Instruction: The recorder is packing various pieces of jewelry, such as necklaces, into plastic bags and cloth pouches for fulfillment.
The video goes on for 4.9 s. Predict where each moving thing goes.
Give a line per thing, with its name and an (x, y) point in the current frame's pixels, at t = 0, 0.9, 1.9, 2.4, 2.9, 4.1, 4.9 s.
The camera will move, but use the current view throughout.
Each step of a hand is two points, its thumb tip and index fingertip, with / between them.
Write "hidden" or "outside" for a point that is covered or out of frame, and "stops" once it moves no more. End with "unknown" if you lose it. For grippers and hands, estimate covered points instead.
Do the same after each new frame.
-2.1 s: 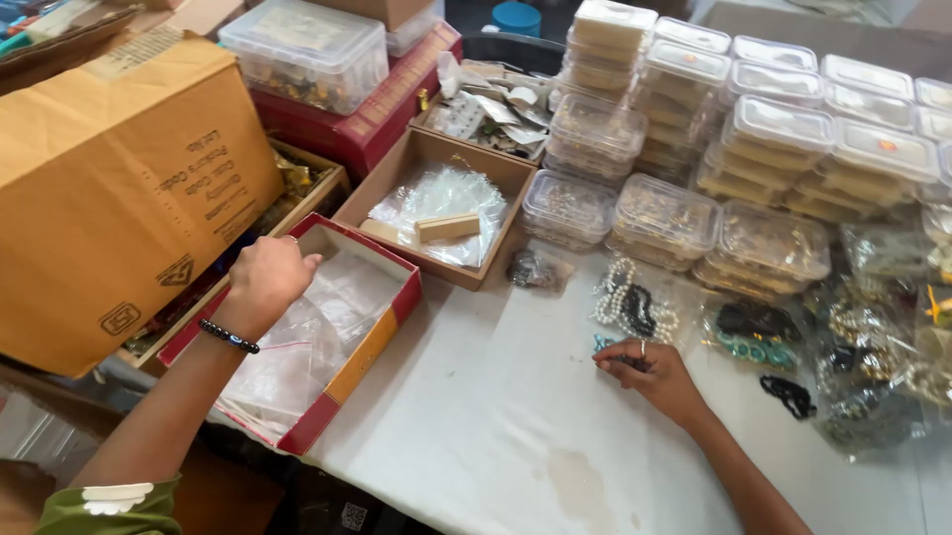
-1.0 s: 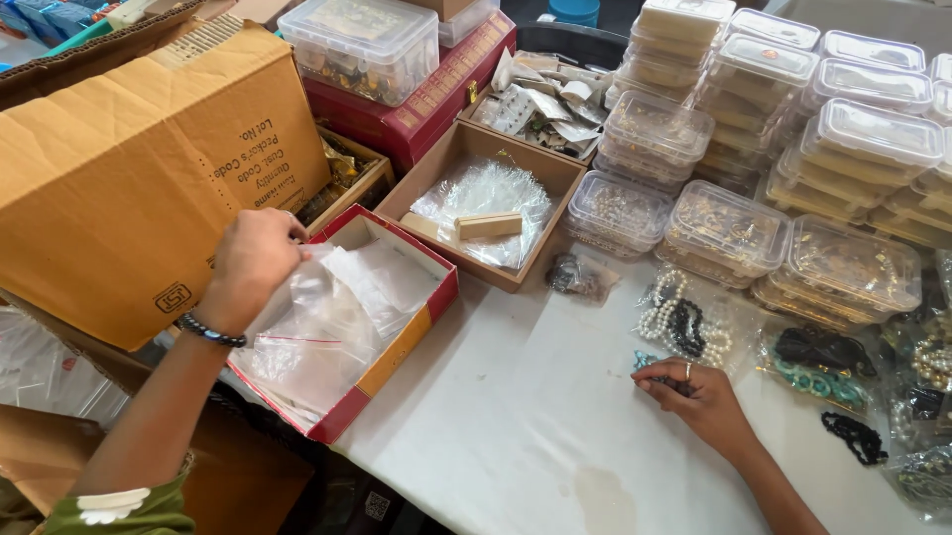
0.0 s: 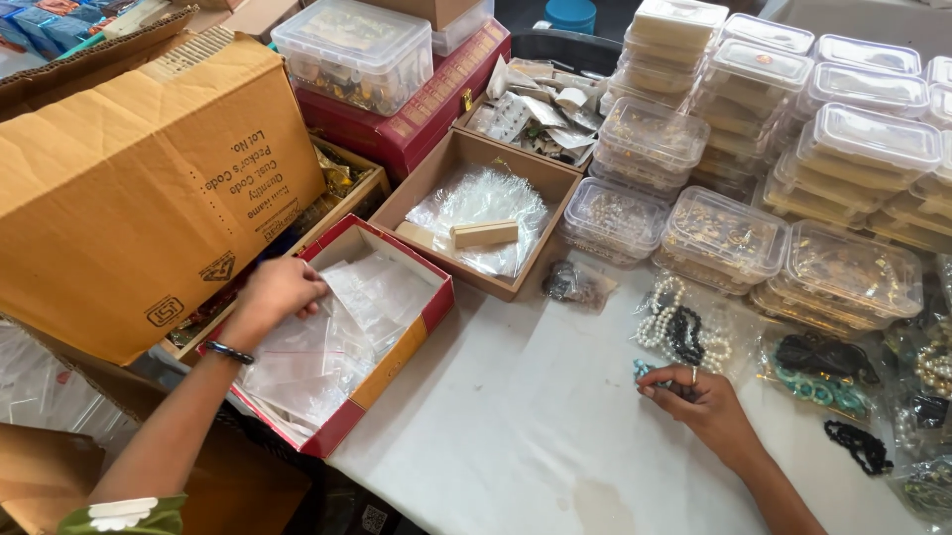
turquoise bead bracelet: (641, 370) (696, 376) (740, 346) (752, 343) (730, 336) hidden (708, 362)
small clear zip bag: (336, 312) (604, 296) (701, 321) (693, 351) (694, 334) (677, 379) (665, 360)
left hand: (323, 289)/(319, 295) (575, 293)/(569, 288) (693, 348)/(701, 330) (680, 346)/(684, 335) (683, 332)/(685, 297) (674, 410)/(721, 365) (675, 402)/(698, 342)
right hand: (653, 393)/(644, 386) (708, 359)/(669, 343) (697, 358)/(706, 373) (703, 361)/(713, 360) (704, 358)/(702, 366) (666, 380)/(679, 365) (723, 372)/(725, 352)

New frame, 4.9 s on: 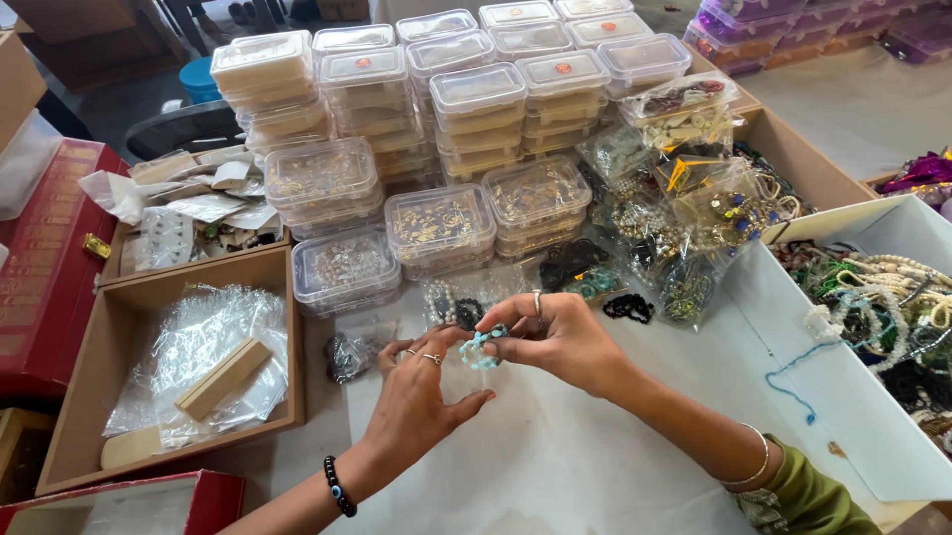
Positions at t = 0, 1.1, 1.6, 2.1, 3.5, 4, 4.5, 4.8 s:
turquoise bead bracelet: (480, 349) (479, 357) (462, 369) (458, 364) (537, 350) (535, 357) (509, 358) (399, 342)
small clear zip bag: (455, 372) (466, 377) (462, 374) (461, 376) (533, 340) (533, 352) (509, 355) (399, 342)
left hand: (488, 397)/(465, 336) (490, 396)/(453, 335) (487, 395)/(455, 334) (487, 394)/(459, 338) (526, 345)/(522, 326) (523, 361)/(516, 345) (489, 352)/(488, 345) (372, 326)/(363, 313)
right hand: (494, 349)/(485, 330) (482, 366)/(472, 342) (480, 364)/(468, 343) (498, 388)/(473, 366) (565, 337)/(576, 321) (561, 349)/(555, 336) (555, 353)/(546, 338) (555, 355)/(544, 341)

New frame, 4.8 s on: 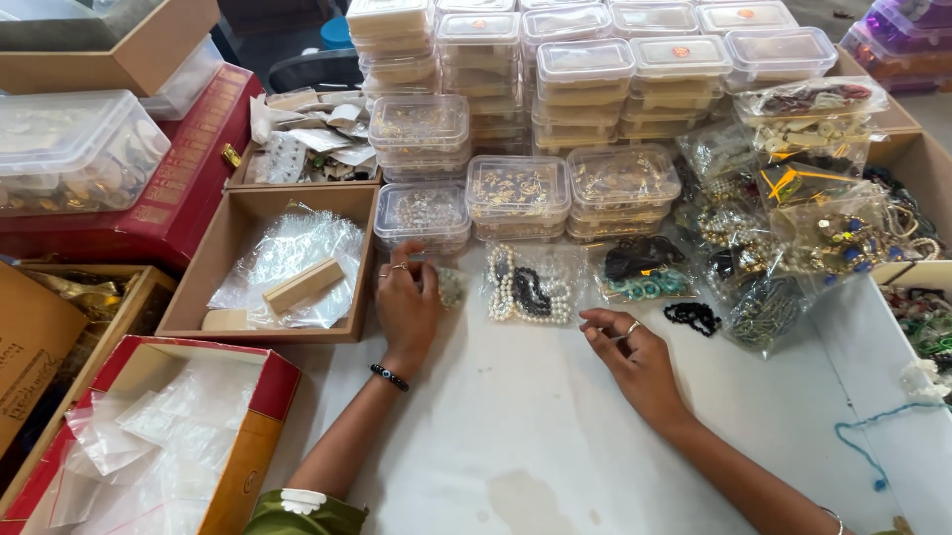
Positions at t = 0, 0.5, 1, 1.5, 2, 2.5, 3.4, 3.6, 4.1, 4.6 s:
cream bead necklace: hidden hidden hidden outside outside outside (688, 248) (716, 282) (668, 243) (618, 162)
left hand: (428, 260)/(422, 246) (503, 296)/(500, 289) (624, 401)/(638, 396) (626, 403)/(635, 400) (616, 393)/(628, 391) (620, 364)/(628, 360) (681, 241)/(698, 200) (721, 311)/(714, 310) (675, 290)/(677, 248) (639, 204)/(652, 139)
right hand: (591, 331)/(584, 317) (687, 328)/(685, 311) outside outside outside outside (702, 249)/(716, 142) (745, 206)/(736, 147) (687, 210)/(687, 189) (655, 236)/(678, 225)

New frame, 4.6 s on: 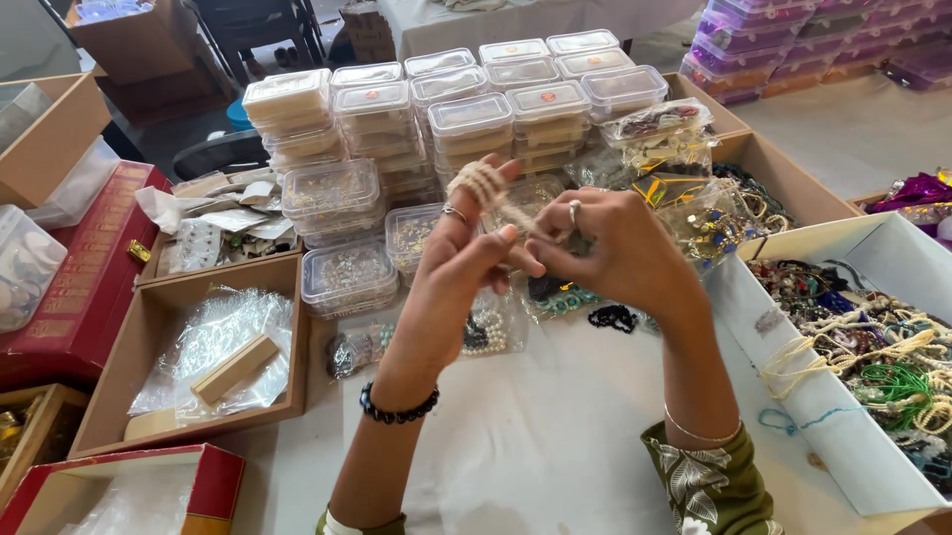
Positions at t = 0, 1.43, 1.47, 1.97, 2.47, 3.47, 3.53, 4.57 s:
cream bead necklace: (488, 193) (485, 234) (483, 235) (532, 264) (550, 274) hidden hidden hidden
small clear zip bag: hidden hidden hidden hidden hidden (430, 409) (450, 409) (411, 421)
left hand: (504, 224)/(508, 170) (486, 244)/(495, 247) (484, 244)/(492, 244) (107, 519)/(93, 500) outside (412, 395)/(430, 385) (425, 388)/(438, 378) (410, 378)/(415, 381)
right hand: (537, 247)/(554, 234) (524, 246)/(501, 179) (524, 247)/(497, 180) unknown

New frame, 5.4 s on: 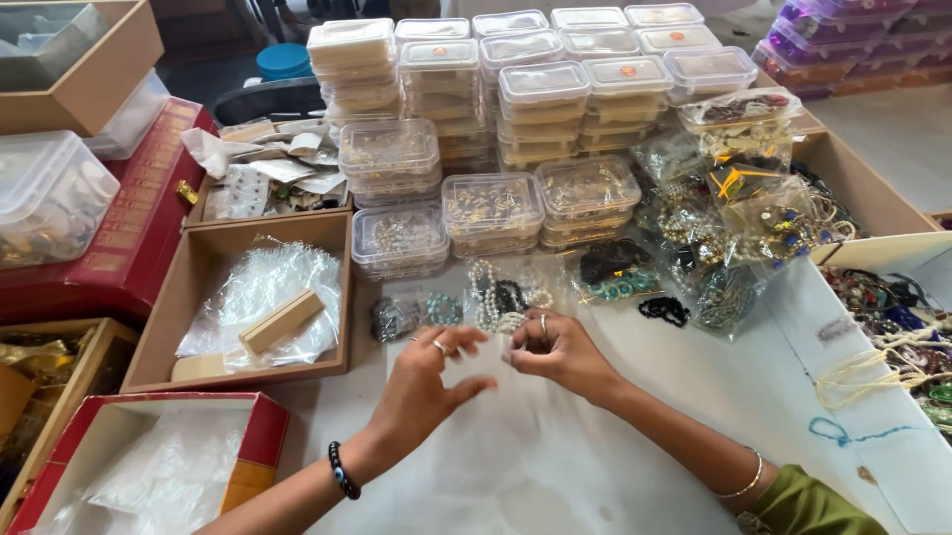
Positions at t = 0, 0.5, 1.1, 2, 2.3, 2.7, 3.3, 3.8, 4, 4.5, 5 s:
cream bead necklace: (510, 325) hidden hidden hidden hidden (526, 313) (494, 336) (484, 345) (474, 353) (467, 369) (501, 362)
small clear zip bag: (498, 361) (493, 383) (494, 407) (497, 390) (493, 392) (475, 371) (470, 377) (468, 376) (465, 371) (465, 377) (548, 353)
left hand: (490, 382)/(480, 339) (501, 405)/(500, 339) (483, 420)/(507, 354) (507, 425)/(498, 351) (500, 417)/(491, 350) (496, 397)/(471, 335) (494, 389)/(464, 330) (492, 387)/(462, 331) (489, 386)/(459, 330) (489, 384)/(471, 334) (553, 369)/(545, 314)
right hand: (509, 356)/(515, 357) (505, 373)/(502, 374) (493, 389)/(498, 384) (490, 379)/(510, 367) (487, 377)/(498, 361) (540, 325)/(514, 301) (497, 340)/(487, 315) (481, 357)/(469, 324) (480, 351)/(472, 321) (483, 358)/(481, 331) (567, 340)/(566, 327)

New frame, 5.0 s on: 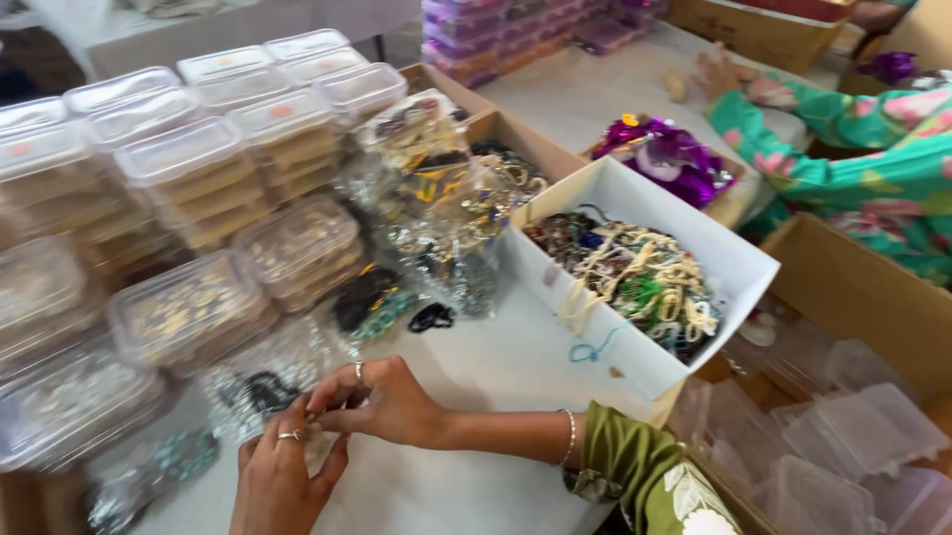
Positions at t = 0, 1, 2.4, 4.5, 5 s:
cream bead necklace: (259, 493) (333, 432) (360, 406) (371, 424) (366, 426)
small clear zip bag: (318, 443) (331, 422) (355, 404) (367, 423) (362, 425)
left hand: (343, 448)/(308, 398) (363, 420)/(301, 375) (328, 403)/(333, 398) unknown
right hand: (320, 428)/(316, 413) (352, 401)/(348, 402) (362, 385)/(351, 377) (377, 404)/(376, 398) (373, 404)/(371, 399)

